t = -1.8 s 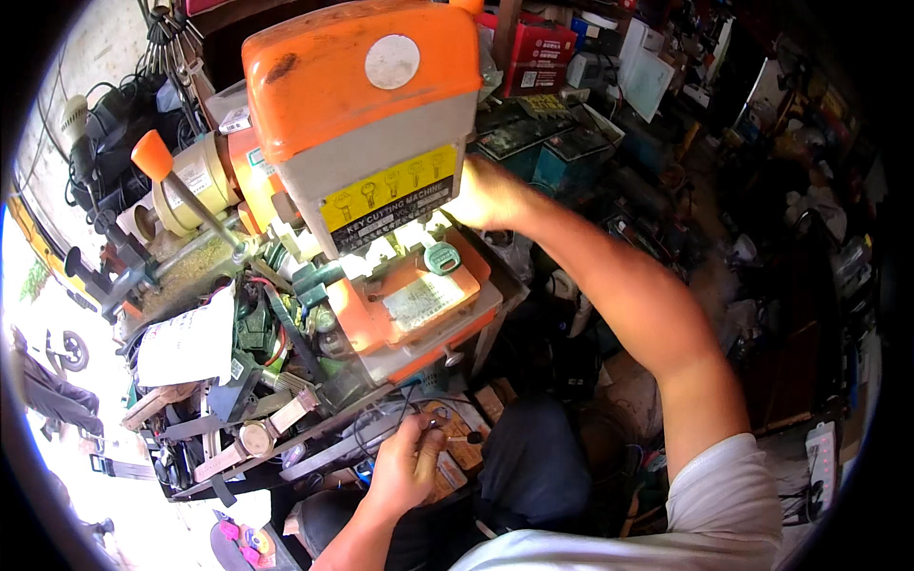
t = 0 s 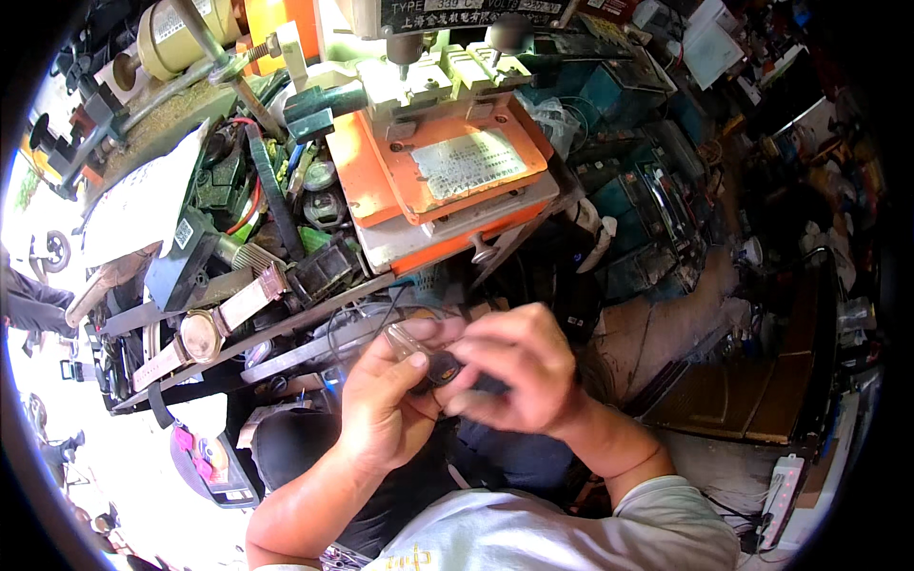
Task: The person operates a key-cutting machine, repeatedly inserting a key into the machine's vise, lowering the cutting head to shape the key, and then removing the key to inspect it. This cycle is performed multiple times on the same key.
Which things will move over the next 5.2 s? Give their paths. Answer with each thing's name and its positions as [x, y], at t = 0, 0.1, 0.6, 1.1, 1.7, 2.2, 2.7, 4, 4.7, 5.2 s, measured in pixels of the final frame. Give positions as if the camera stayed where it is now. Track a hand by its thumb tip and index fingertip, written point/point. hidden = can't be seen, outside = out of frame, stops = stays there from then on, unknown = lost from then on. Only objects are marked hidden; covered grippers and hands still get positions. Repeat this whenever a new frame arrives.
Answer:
metal key with black plastic head: [427, 358] [423, 361] [377, 365] [432, 330] hidden hidden [444, 341] hidden hidden hidden
left hand: [420, 357]/[429, 326] [420, 361]/[427, 327] [377, 356]/[387, 341] [449, 329]/[458, 322] [487, 317]/[486, 319] [457, 331]/[474, 337] [468, 338]/[466, 354] unknown
right hand: [454, 385]/[471, 340] [487, 319]/[498, 293] [471, 362]/[466, 338] [473, 355]/[460, 336] [504, 385]/[486, 351] [542, 315]/[537, 307] unknown

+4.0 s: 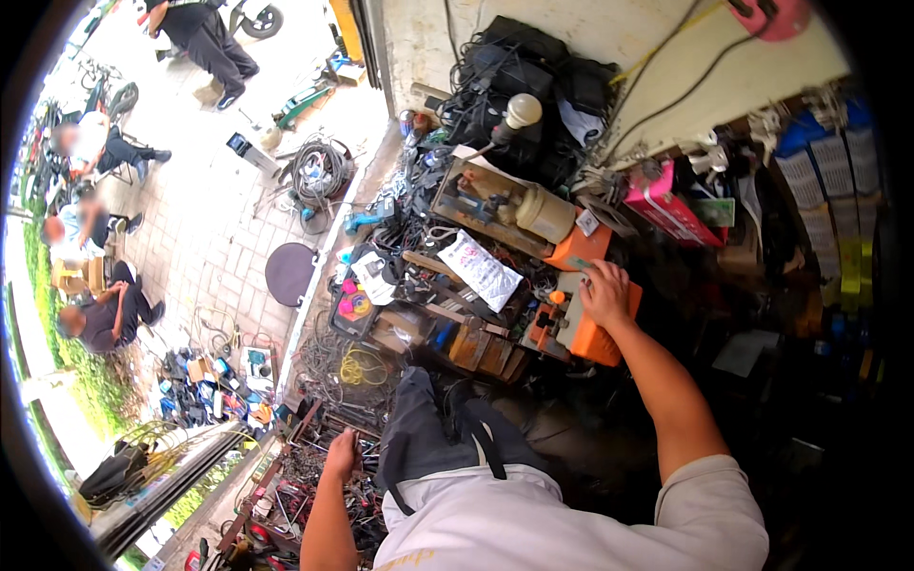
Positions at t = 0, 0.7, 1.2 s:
left hand: [347, 428]/[360, 442] [316, 466]/[329, 472] [257, 441]/[275, 440]
right hand: [583, 285]/[586, 271] [583, 275]/[593, 259] [598, 286]/[628, 276]

